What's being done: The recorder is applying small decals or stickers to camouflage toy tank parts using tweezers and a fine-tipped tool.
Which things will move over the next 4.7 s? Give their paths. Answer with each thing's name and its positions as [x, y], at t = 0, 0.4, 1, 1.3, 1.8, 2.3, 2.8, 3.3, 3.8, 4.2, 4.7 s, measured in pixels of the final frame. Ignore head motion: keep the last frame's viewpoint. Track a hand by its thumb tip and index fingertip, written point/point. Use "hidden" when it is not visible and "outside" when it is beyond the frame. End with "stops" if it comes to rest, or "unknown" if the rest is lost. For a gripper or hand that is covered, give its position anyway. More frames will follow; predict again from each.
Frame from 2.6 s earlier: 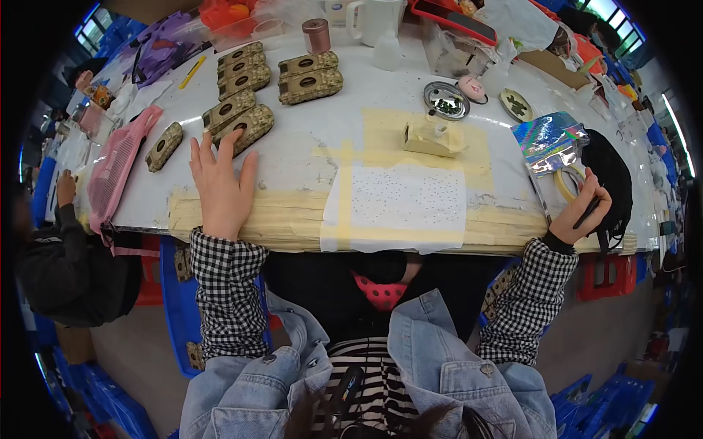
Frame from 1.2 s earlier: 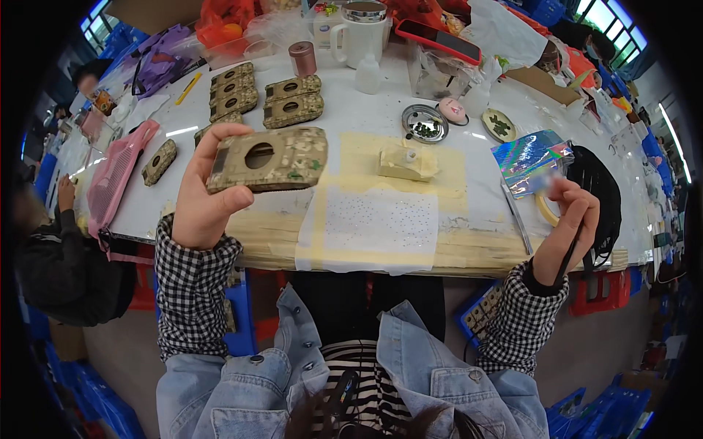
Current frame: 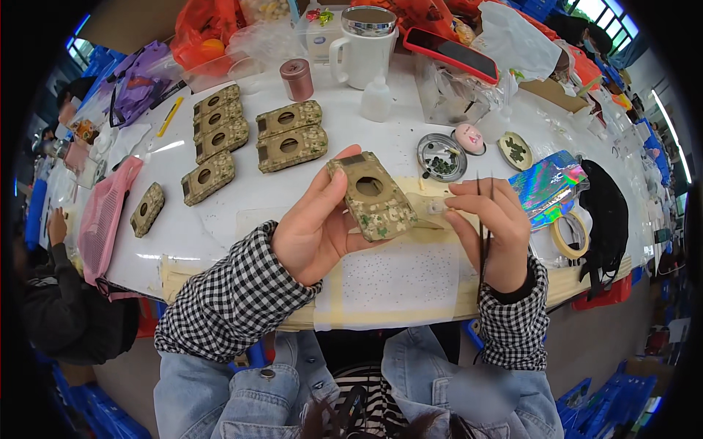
camouflage toy tank hull: [371, 196] [376, 201] [273, 174] [210, 246] [204, 237] stops
camouflage toy tank hull: [147, 210] [147, 210] [147, 210] [147, 210] [147, 210] [214, 230] [398, 181] [377, 189] [378, 197] [383, 202] [390, 210]
black tweezers: [484, 235] [513, 247] [490, 231] [496, 229] [510, 238] [509, 249] [482, 262] [498, 233] [485, 234] [478, 240] [505, 265]
thin wooden applicator stick: [447, 205] [463, 206] [448, 200] [446, 205] [446, 205] [446, 205] [446, 205] [446, 205] [446, 205] [443, 207] [457, 225]
left hand: [335, 168]/[365, 154] [339, 172]/[373, 160] [232, 173]/[256, 136] [217, 264]/[188, 227] [150, 222]/[127, 200] [213, 277]/[206, 199] [367, 186]/[392, 145] [340, 168]/[377, 169] [342, 177]/[381, 172] [349, 179]/[386, 172] [367, 187]/[386, 174]
right hand: [454, 213]/[461, 200] [478, 205]/[484, 193] [462, 197]/[466, 190] [467, 203]/[471, 183] [485, 195]/[484, 183] [481, 213]/[484, 195] [416, 237]/[473, 219] [470, 204]/[475, 189] [454, 208]/[463, 195] [448, 211]/[456, 203] [461, 225]/[471, 211]

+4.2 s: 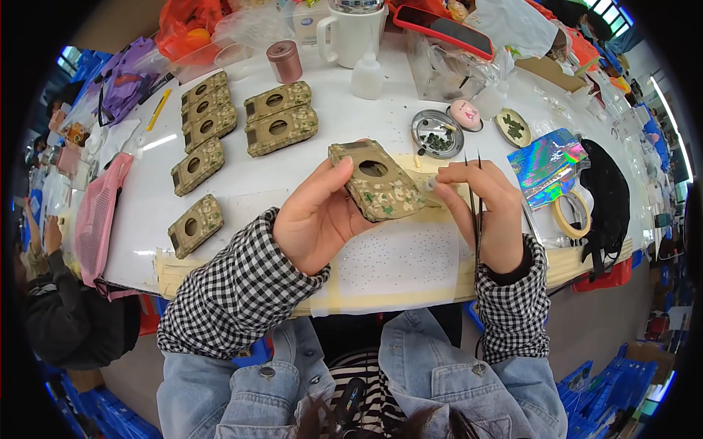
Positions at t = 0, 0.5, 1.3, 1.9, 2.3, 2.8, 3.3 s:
camouflage toy tank hull: [377, 180] [384, 187] [387, 190] [371, 173] [360, 156] [361, 157] hidden
black tweezers: [477, 217] [507, 242] [489, 232] [507, 233] [488, 232] [456, 283] [450, 269]
thin wooden applicator stick: [439, 183] [455, 200] [429, 199] [464, 176] [443, 185] stops
left hand: [340, 157]/[378, 149] [358, 163]/[378, 150] [362, 169]/[380, 153] [336, 154]/[368, 144] [320, 139]/[357, 133] [318, 142]/[361, 136] unknown
right hand: [444, 188]/[453, 178] [458, 201]/[468, 185] [446, 195]/[445, 187] [485, 171]/[486, 170] [453, 192]/[475, 159] [425, 295]/[429, 271] [423, 268]/[416, 268]

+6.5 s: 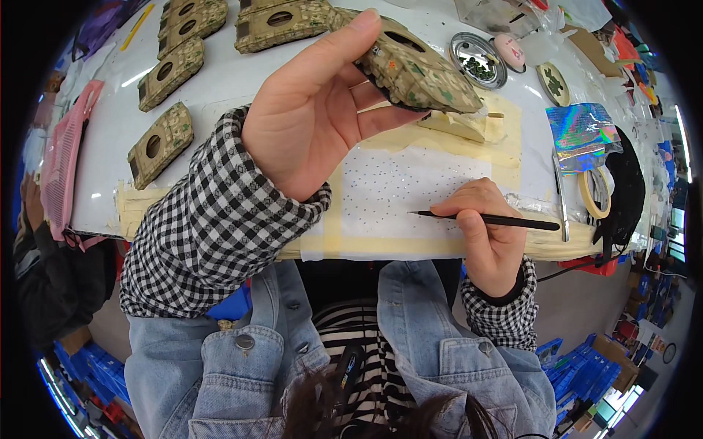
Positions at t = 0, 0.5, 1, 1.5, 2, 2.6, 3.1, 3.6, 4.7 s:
black tweezers: [487, 219] [500, 212] [584, 204] [566, 192] [561, 188] [559, 188] [560, 186] hidden [557, 186]
right hand: [455, 211]/[444, 210] [481, 200]/[460, 199] [594, 199]/[548, 165] [551, 169]/[511, 137] [543, 165]/[505, 136] stops

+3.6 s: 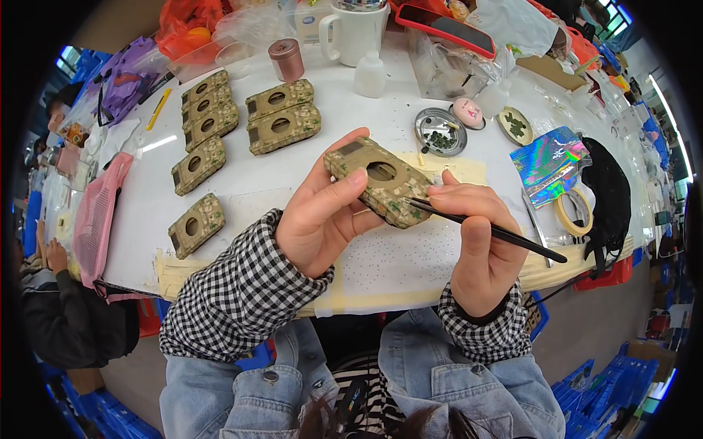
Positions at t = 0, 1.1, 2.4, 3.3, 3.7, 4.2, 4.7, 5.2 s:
camouflage toy tank hull: hidden [383, 182] [377, 175] [387, 188] [391, 194] [367, 176] stops
black tweezers: hidden [487, 229] [489, 215] [490, 213] [489, 210] [482, 206] [508, 250] [498, 251]
thin wooden applicator stick: hidden hidden [451, 180] [432, 193] [431, 189] [450, 178] [449, 183] [449, 183]

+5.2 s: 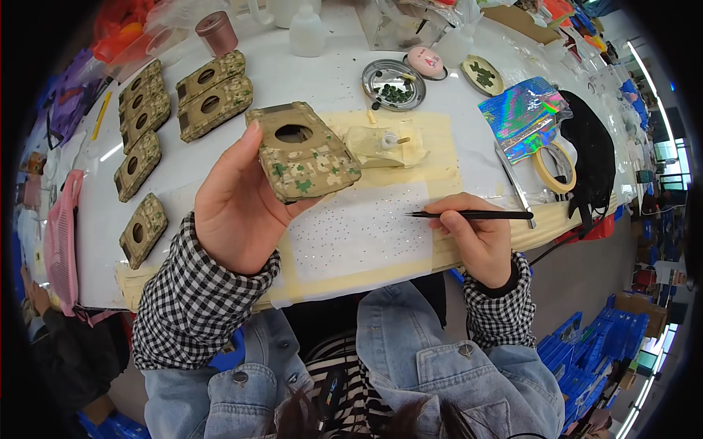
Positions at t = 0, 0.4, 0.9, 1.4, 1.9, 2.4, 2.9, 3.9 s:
camouflage toy tank hull: [302, 150] [303, 151] [305, 154] [326, 199] [325, 234] [325, 240] stops
black tweezers: [472, 215] [470, 215] [474, 237] [451, 267] [440, 257] [467, 260] [478, 254] [483, 178]
right hand: [443, 215]/[432, 209] [441, 215]/[430, 209] [450, 236]/[452, 215] [435, 262]/[432, 243] [425, 250]/[417, 232] [428, 264]/[432, 223] [432, 243]/[434, 209] [489, 163]/[441, 173]

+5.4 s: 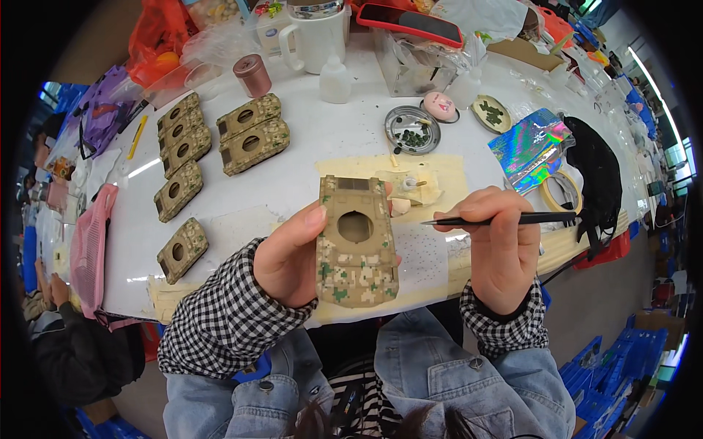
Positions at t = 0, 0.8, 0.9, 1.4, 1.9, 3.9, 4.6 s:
camouflage toy tank hull: [356, 239] [357, 230] [351, 232] [347, 234] [329, 225] stops
black tweezers: [501, 221] [511, 222] [513, 223] [505, 229] [485, 246] hidden [470, 238]
left hand: [321, 203]/[379, 188] [321, 196]/[379, 181] [317, 195]/[378, 179] [315, 195]/[370, 181] [293, 189]/[362, 175] [288, 192]/[359, 182] [284, 186]/[357, 173]
right hand: [509, 215]/[465, 210] [514, 216]/[472, 209] [513, 216]/[472, 212] [505, 223]/[472, 219] [463, 243]/[449, 235] unknown

